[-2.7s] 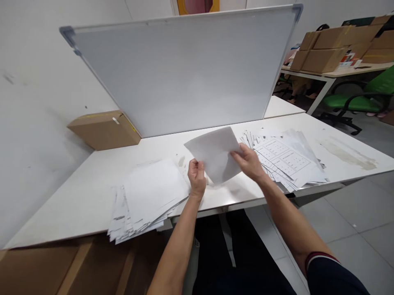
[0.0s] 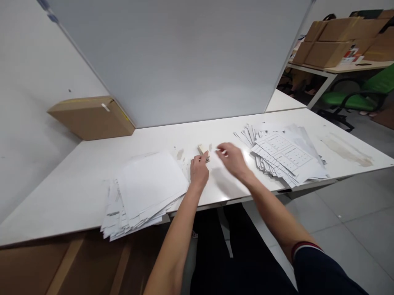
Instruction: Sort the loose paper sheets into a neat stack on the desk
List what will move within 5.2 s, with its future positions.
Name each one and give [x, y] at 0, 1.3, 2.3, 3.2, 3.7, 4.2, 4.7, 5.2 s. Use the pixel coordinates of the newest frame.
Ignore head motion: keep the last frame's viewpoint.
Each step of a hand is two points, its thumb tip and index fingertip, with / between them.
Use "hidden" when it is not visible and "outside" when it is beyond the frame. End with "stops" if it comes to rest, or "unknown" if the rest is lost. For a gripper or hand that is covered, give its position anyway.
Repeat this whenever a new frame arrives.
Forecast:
white paper sheets: [283, 153] [228, 151] [220, 157] [223, 152] [223, 163] [239, 172] [233, 175] [230, 171]
left hand: [204, 163]/[208, 153] [201, 155]/[203, 160] [203, 154]/[205, 155] [200, 154]/[198, 150] [213, 167]/[212, 159] [190, 154]/[195, 153] [198, 163]/[202, 152] [200, 167]/[207, 155]
right hand: [218, 150]/[217, 148] [269, 140]/[270, 144] unknown

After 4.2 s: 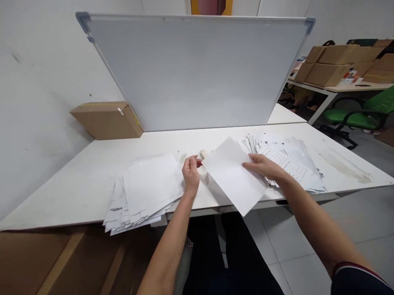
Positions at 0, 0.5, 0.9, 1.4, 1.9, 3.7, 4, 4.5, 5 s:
white paper sheets: [236, 175] [232, 179] [230, 176] [186, 173] [149, 181] stops
white paper sheets: [292, 166] [292, 166] [292, 166] [292, 166] [292, 166] [233, 168] [235, 164] [233, 169] [224, 168]
left hand: [194, 158]/[198, 157] [200, 167]/[205, 157] [202, 172]/[209, 160] unknown
right hand: [243, 165]/[243, 167] [239, 172]/[239, 173] [236, 171]/[236, 172] [209, 157]/[206, 157] [210, 162]/[210, 158] [250, 154]/[254, 159] [272, 148]/[271, 153] [248, 152]/[249, 156] [237, 157]/[237, 155]

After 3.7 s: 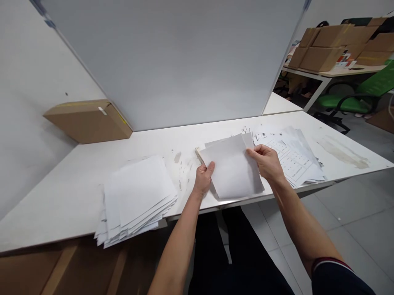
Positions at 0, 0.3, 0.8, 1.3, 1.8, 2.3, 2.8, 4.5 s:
white paper sheets: [231, 166] [232, 163] [231, 167] [222, 166] [221, 158] [229, 167] [232, 179] [139, 189]
left hand: [213, 162]/[215, 166] [208, 159]/[210, 165] [206, 159]/[206, 157] [207, 159]/[209, 158] [210, 164]/[209, 159] [186, 159]/[191, 159] [192, 162]/[193, 153] unknown
right hand: [248, 150]/[252, 154] [272, 142]/[270, 147] [246, 148]/[247, 152] [235, 153]/[234, 151] [235, 158]/[233, 156] [244, 158]/[245, 163] [236, 167]/[237, 167] unknown

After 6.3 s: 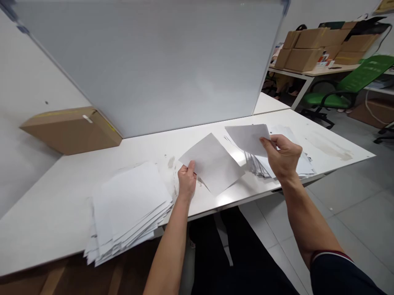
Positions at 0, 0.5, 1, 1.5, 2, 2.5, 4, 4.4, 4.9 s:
white paper sheets: [212, 162] [212, 163] [212, 164] [219, 178] [212, 168] [218, 156] [213, 160] [213, 170] [226, 190]
left hand: [194, 161]/[193, 167] [195, 161]/[193, 165] [197, 161]/[195, 165] [195, 161]/[196, 162] [196, 162]/[199, 160] [193, 162]/[190, 157] [192, 166]/[194, 164] [193, 168]/[194, 166] [200, 182]/[195, 176]
right hand: [263, 138]/[264, 142] [287, 125]/[282, 132] [263, 153]/[263, 158] [279, 129]/[274, 136] [221, 144]/[220, 145] [229, 149]/[234, 153] [227, 162]/[221, 157] [226, 168]/[221, 164] [234, 185]/[234, 187]

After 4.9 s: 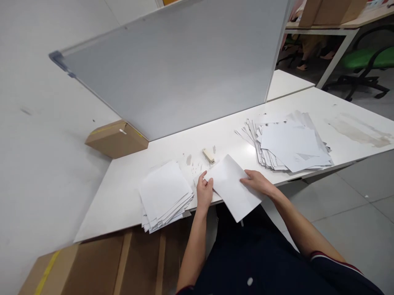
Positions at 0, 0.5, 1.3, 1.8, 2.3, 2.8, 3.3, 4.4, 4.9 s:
white paper sheets: [234, 186] [236, 176] [239, 175] [206, 172] [164, 190] stops
white paper sheets: [290, 143] [290, 143] [290, 143] [290, 143] [290, 143] [289, 141] [230, 170] [236, 173] [227, 178]
left hand: [212, 179]/[208, 172] [208, 168]/[208, 156] [211, 169]/[218, 159] unknown
right hand: [241, 180]/[243, 182] [243, 172]/[243, 172] [246, 172]/[245, 171] [219, 164]/[215, 162] [210, 163]/[210, 162] [268, 147]/[265, 146] [249, 155]/[243, 160] [255, 153]/[253, 158] [238, 164]/[240, 162]

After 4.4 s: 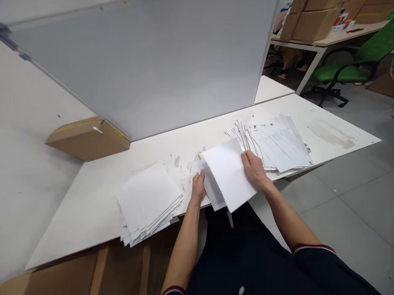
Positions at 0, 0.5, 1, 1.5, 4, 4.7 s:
white paper sheets: [228, 175] [218, 180] [216, 163] [217, 167] [148, 197] [148, 197]
white paper sheets: [282, 147] [282, 147] [282, 147] [282, 147] [282, 147] [262, 149]
left hand: [204, 170]/[209, 169] [203, 170]/[207, 167] [201, 170]/[202, 168] [200, 175]/[195, 167] [204, 170]/[207, 161] [200, 173]/[205, 160]
right hand: [245, 153]/[244, 159] [229, 165]/[231, 162] [229, 164]/[226, 159] [238, 160]/[234, 164] [195, 168]/[195, 169] [265, 147]/[263, 149]

